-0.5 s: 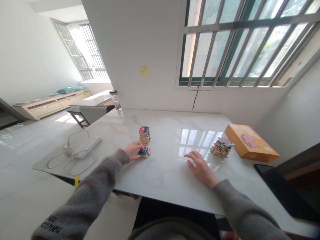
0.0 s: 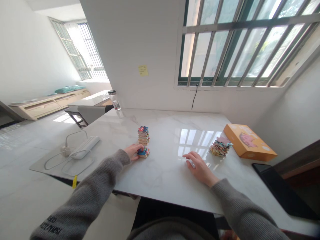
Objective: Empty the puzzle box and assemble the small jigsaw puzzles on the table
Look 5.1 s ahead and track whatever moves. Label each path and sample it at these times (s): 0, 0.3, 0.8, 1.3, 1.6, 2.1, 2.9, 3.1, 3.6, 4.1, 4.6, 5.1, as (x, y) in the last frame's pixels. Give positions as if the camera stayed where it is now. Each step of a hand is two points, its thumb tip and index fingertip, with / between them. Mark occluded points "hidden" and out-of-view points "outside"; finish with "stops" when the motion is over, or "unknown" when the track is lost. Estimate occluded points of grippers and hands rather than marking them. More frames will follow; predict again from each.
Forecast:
short stack of puzzle pieces: (143, 153) (155, 159) (181, 177) (174, 181) (168, 183) stops
blue puzzle piece with light patch: (143, 151) (154, 158) (181, 176) (175, 180) (168, 182) (169, 179) (170, 154) (170, 154) (169, 154) (171, 153) (172, 155) (173, 155)
left hand: (139, 157)/(142, 152) (151, 163)/(154, 158) (172, 181)/(180, 175) (169, 185)/(174, 179) (162, 188)/(168, 181) (167, 189)/(168, 180) (169, 158)/(168, 153) (168, 158)/(168, 154) (167, 157)/(167, 153) (166, 154)/(168, 156) (167, 153)/(169, 153) (171, 160)/(172, 152)
right hand: (189, 161)/(183, 158) (189, 161)/(183, 157) (192, 164)/(187, 161) (177, 187)/(175, 178) (170, 191)/(168, 181) (173, 189)/(169, 175) (180, 157)/(176, 154) (175, 171)/(171, 169) (171, 190)/(170, 183) (178, 161)/(173, 157) (176, 160)/(172, 159) (175, 159)/(172, 154)

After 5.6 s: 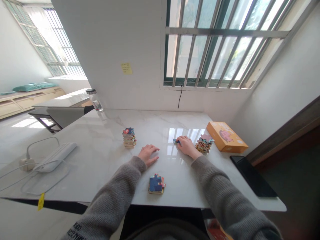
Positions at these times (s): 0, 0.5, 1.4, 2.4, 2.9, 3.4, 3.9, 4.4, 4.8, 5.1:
dark navy puzzle piece: (155, 183) (155, 183) (155, 185) (157, 151) (157, 145) (157, 139) stops
turquoise and blue patterned puzzle piece: hidden hidden hidden (156, 184) (156, 184) (156, 184) (156, 184) (156, 184) (155, 184) (158, 177)
left hand: (157, 157)/(159, 151) (157, 157)/(158, 154) (149, 192)/(153, 182) (153, 153)/(156, 150) (155, 148)/(157, 146) (155, 144)/(158, 141) (157, 147)/(159, 142) stops
right hand: (179, 144)/(176, 143) (181, 145)/(178, 142) (177, 150)/(175, 140) (165, 157)/(159, 154) (167, 156)/(161, 152) (178, 146)/(175, 142) (180, 146)/(176, 142) (164, 165)/(159, 164) (156, 196)/(158, 188) (159, 183)/(159, 173)

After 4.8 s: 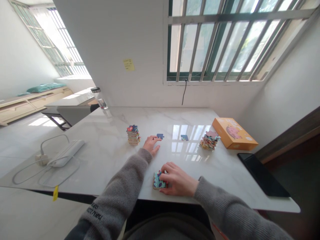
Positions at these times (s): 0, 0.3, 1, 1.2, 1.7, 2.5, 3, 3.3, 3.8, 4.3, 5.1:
turquoise and blue patterned puzzle piece: (159, 180) (161, 173) (168, 152) (167, 152) (165, 156) (156, 160) stops
green and yellow patterned puzzle piece: hidden (160, 181) (160, 181) (160, 181) (160, 181) (160, 181) (158, 180) (159, 179) (168, 160) stops
left hand: (158, 146)/(161, 141) (159, 145)/(161, 141) (167, 156)/(168, 147) (165, 155)/(167, 148) (166, 154)/(164, 150) (155, 164)/(156, 156) (155, 161)/(156, 154) (155, 159)/(155, 154) (165, 165)/(166, 155) stops
right hand: (160, 192)/(162, 184) (163, 179)/(163, 170) (169, 156)/(168, 151) (170, 156)/(167, 151) (169, 156)/(167, 152) (170, 158)/(166, 157) (161, 189)/(161, 183) (162, 188)/(161, 178) (171, 165)/(170, 158) (172, 154)/(172, 147) (170, 160)/(168, 150)

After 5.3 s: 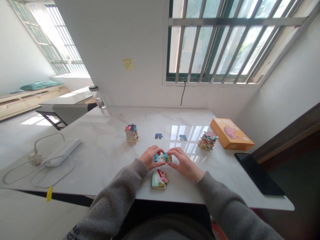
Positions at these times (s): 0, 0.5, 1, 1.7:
green and yellow patterned puzzle piece: (166, 157) (181, 160) (188, 160) (187, 157)
left hand: (165, 163)/(163, 154) (155, 161)/(156, 152) (154, 163)/(154, 155) (154, 160)/(155, 153)
right hand: (169, 163)/(166, 154) (182, 163)/(181, 158) (190, 163)/(188, 162) (181, 173)/(178, 175)

